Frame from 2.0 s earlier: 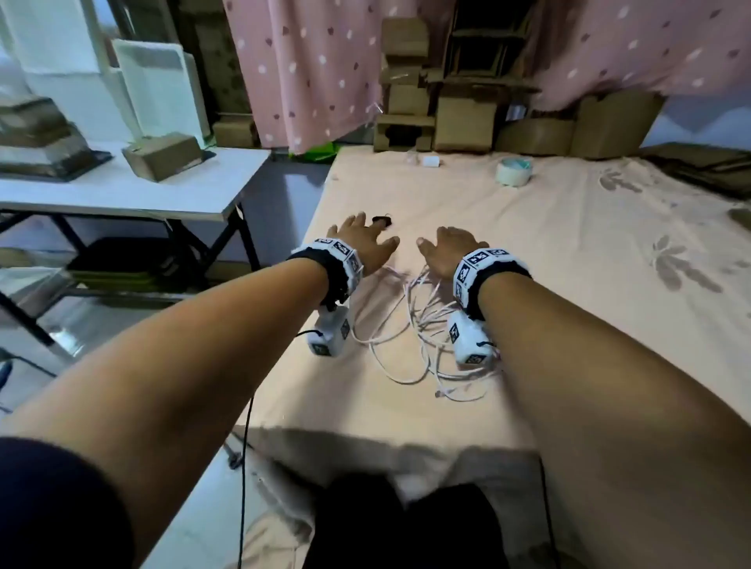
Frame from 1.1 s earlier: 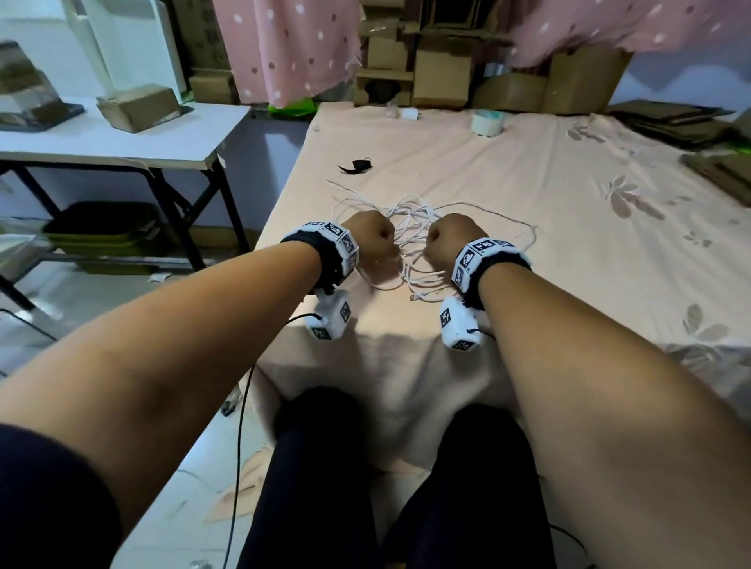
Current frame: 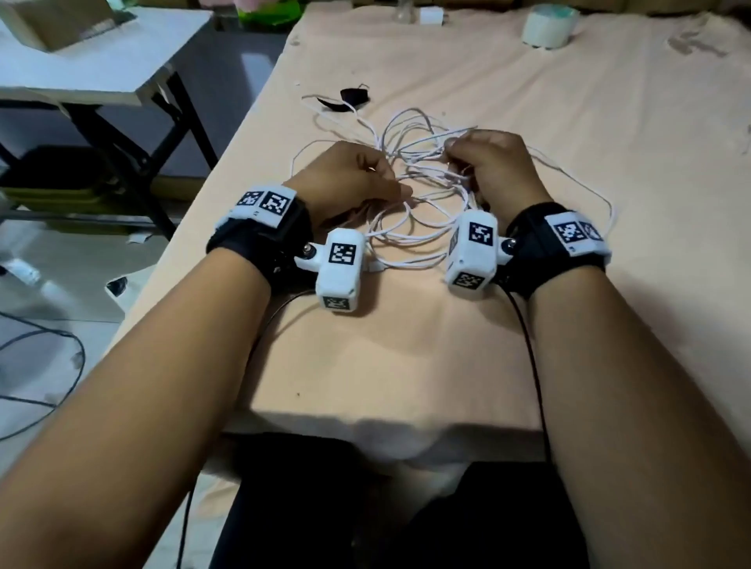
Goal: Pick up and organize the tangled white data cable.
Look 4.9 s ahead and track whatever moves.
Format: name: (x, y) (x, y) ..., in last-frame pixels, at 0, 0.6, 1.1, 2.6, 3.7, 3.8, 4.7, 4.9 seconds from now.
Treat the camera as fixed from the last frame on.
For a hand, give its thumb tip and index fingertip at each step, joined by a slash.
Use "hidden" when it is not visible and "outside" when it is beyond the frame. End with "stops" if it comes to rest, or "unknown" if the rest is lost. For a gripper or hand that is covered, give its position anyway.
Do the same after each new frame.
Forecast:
white data cable: (422, 183) (423, 196) (421, 193) (402, 180) (418, 163) (410, 159) (413, 167) (409, 165)
left hand: (407, 189)/(389, 193) (385, 250)/(402, 234) (399, 268)/(376, 236) (373, 83)/(372, 127) (373, 102)/(376, 125) (347, 101)/(354, 118) (365, 94)/(362, 135) (314, 125)/(327, 108)
right hand: (445, 147)/(445, 162) (451, 148)/(444, 155) (450, 147)/(443, 158) (393, 157)/(389, 168) (502, 88)/(493, 112) (520, 89)/(503, 120) (515, 70)/(489, 77) (535, 74)/(512, 74)

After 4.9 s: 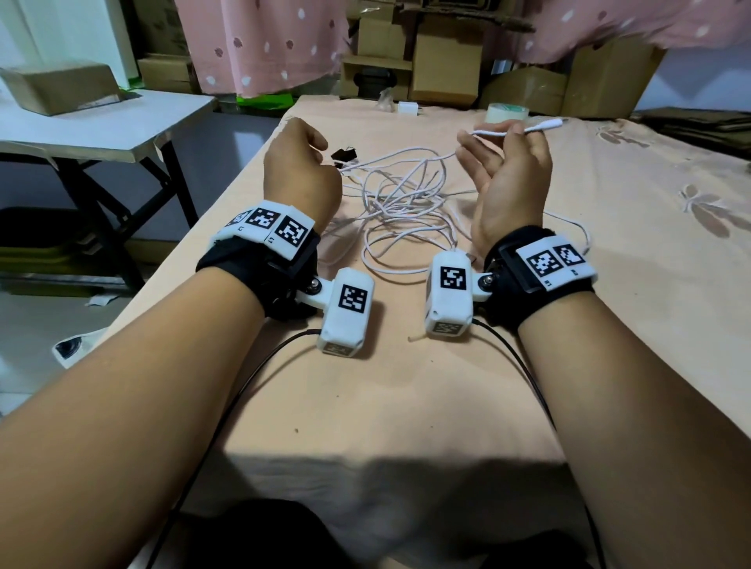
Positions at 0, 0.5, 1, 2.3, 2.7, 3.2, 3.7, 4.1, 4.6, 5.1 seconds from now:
white data cable: (405, 206) (404, 210) (404, 216) (412, 225) (409, 221) (404, 218) (405, 223) (402, 226) (408, 229) (414, 232)
left hand: (315, 170)/(328, 157) (317, 174)/(330, 150) (376, 156)/(392, 164) (383, 216)/(395, 228) (379, 167)/(384, 163) (341, 86)/(345, 124) (412, 139)/(394, 181) (415, 141)/(396, 183) (398, 160)/(405, 188) (384, 184)/(393, 188)
right hand: (512, 134)/(493, 132) (531, 136)/(509, 131) (459, 137)/(439, 133) (435, 163)/(426, 171) (439, 165)/(428, 173) (466, 169)/(454, 176) (426, 152)/(419, 159) (413, 166)/(404, 174) (409, 162)/(424, 173) (398, 153)/(418, 174)

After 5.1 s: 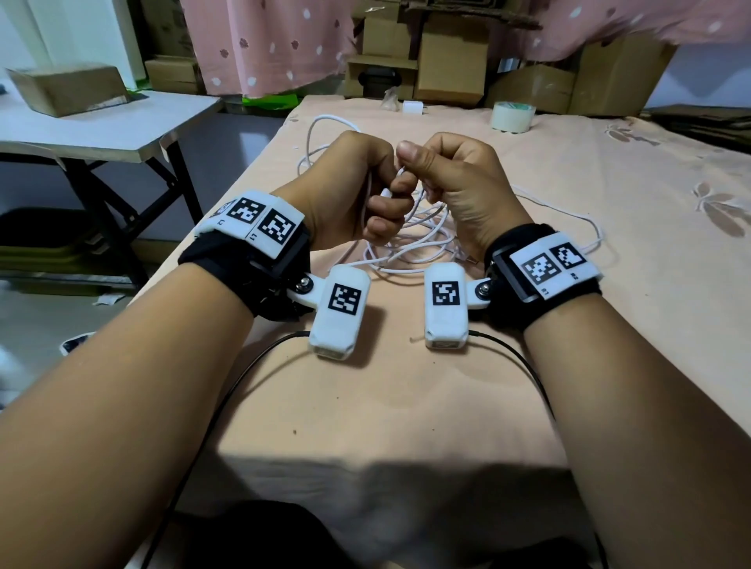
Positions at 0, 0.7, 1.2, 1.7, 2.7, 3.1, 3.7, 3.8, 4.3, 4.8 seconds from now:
white data cable: (417, 231) (430, 241) (419, 229) (415, 217) (419, 213) (411, 216) (401, 225) (412, 222) (419, 233) (420, 235)
left hand: (386, 182)/(396, 186) (443, 221)/(400, 222) (423, 152)/(365, 168) (393, 147)/(350, 171) (365, 147)/(331, 188) (338, 142)/(352, 156) (280, 121)/(291, 136) (299, 121)/(305, 142) (378, 135)/(391, 157) (374, 131)/(386, 125)
right hand: (401, 150)/(421, 172) (387, 226)/(361, 149) (406, 176)/(404, 156) (427, 170)/(422, 173) (451, 168)/(450, 166) (443, 170)/(438, 170) (430, 198)/(421, 191) (454, 182)/(445, 186) (440, 137)/(427, 163) (446, 170)/(438, 189)

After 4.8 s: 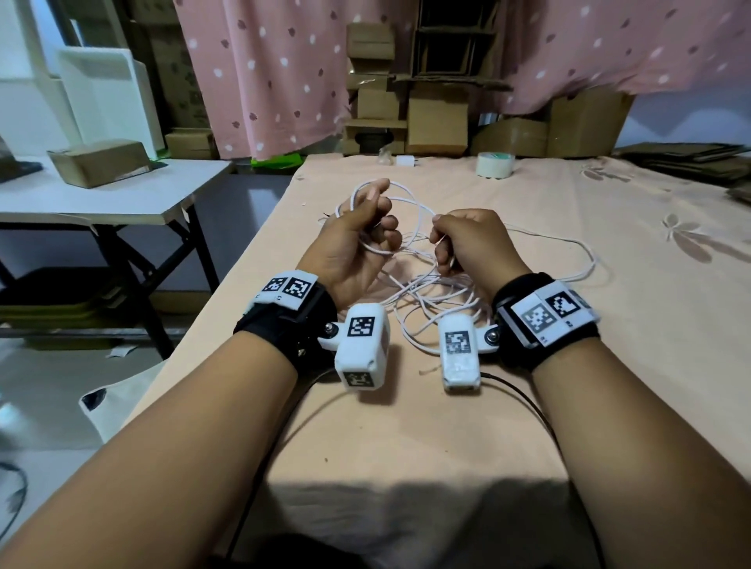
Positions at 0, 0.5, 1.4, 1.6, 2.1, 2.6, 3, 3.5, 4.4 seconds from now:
white data cable: (420, 279) (424, 268) (427, 282) (425, 278) (406, 275) (414, 285) (416, 294) (410, 286) (430, 249)
left hand: (375, 196)/(385, 191) (384, 219)/(400, 210) (407, 228)/(422, 234) (390, 205)/(400, 215) (312, 178)/(340, 172) (364, 191)/(394, 198) (379, 202)/(405, 216) (385, 210)/(397, 241) (291, 177)/(313, 204)
right hand: (439, 222)/(433, 239) (454, 206)/(439, 212) (418, 231)/(412, 223) (442, 213)/(435, 212) (421, 246)/(419, 245) (417, 241)/(413, 231) (410, 269)/(395, 258) (413, 265)/(406, 245) (472, 222)/(484, 236)

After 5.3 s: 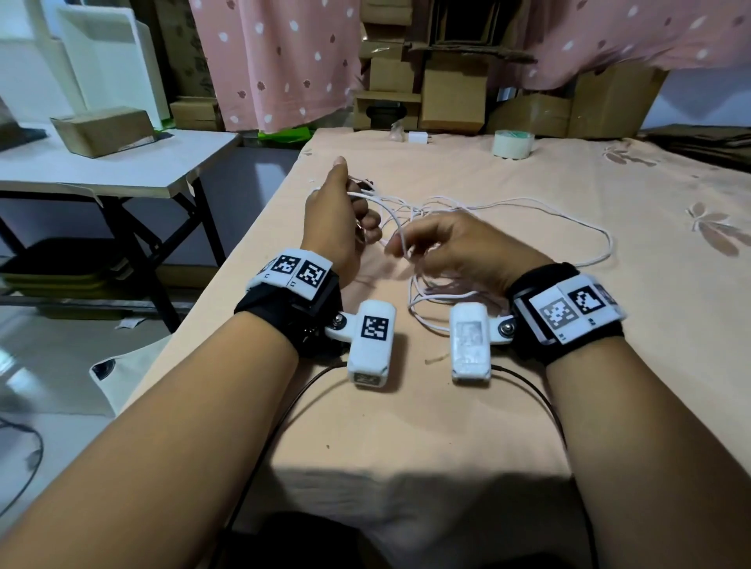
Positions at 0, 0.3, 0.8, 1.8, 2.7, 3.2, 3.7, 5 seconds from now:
white data cable: (422, 235) (414, 234) (437, 252) (435, 253) (430, 267) (443, 268) (431, 278) (449, 234)
left hand: (345, 164)/(348, 197) (335, 163)/(339, 195) (403, 233)/(417, 219) (414, 235)/(419, 242) (394, 230)/(417, 236) (447, 254)/(450, 253) (417, 237)/(423, 244) (424, 266)/(414, 281)
right hand: (431, 264)/(401, 248) (417, 269)/(416, 268) (453, 169)/(443, 171) (465, 158)/(456, 151) (421, 202)/(421, 219) (486, 155)/(474, 169) (422, 217)/(430, 226) (539, 117)/(528, 126)

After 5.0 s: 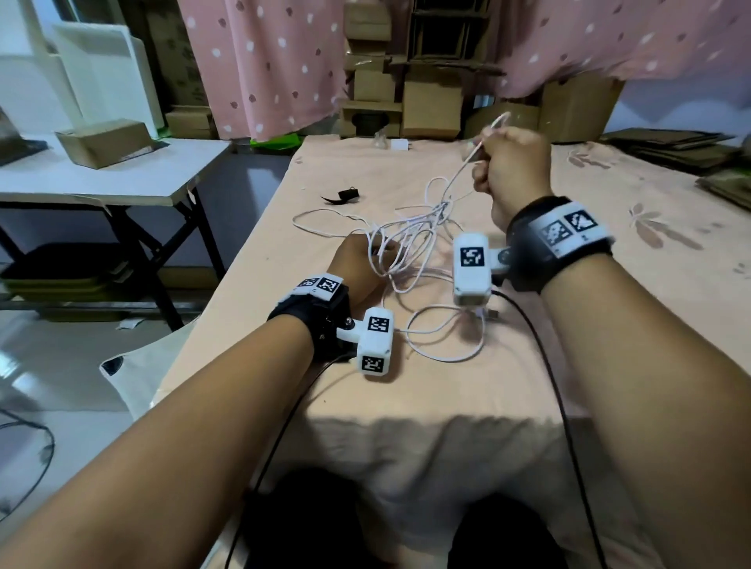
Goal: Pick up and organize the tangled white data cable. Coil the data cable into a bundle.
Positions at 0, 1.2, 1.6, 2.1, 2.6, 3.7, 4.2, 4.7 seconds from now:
white data cable: (417, 237) (400, 251) (388, 229) (327, 157) (311, 200) (400, 263) (401, 254) (344, 268)
left hand: (398, 263)/(389, 276) (398, 173)/(380, 213) (359, 21)/(374, 70) (310, 52)/(347, 77) (267, 119)/(320, 136) (292, 299)/(264, 279) (293, 240)/(299, 276) (239, 218)/(296, 277)
right hand: (484, 143)/(474, 152) (399, 202)/(393, 192) (389, 177)/(384, 197) (360, 122)/(350, 132) (315, 167)/(303, 184) (323, 272)/(311, 274) (339, 250)/(327, 257) (329, 250)/(314, 254)

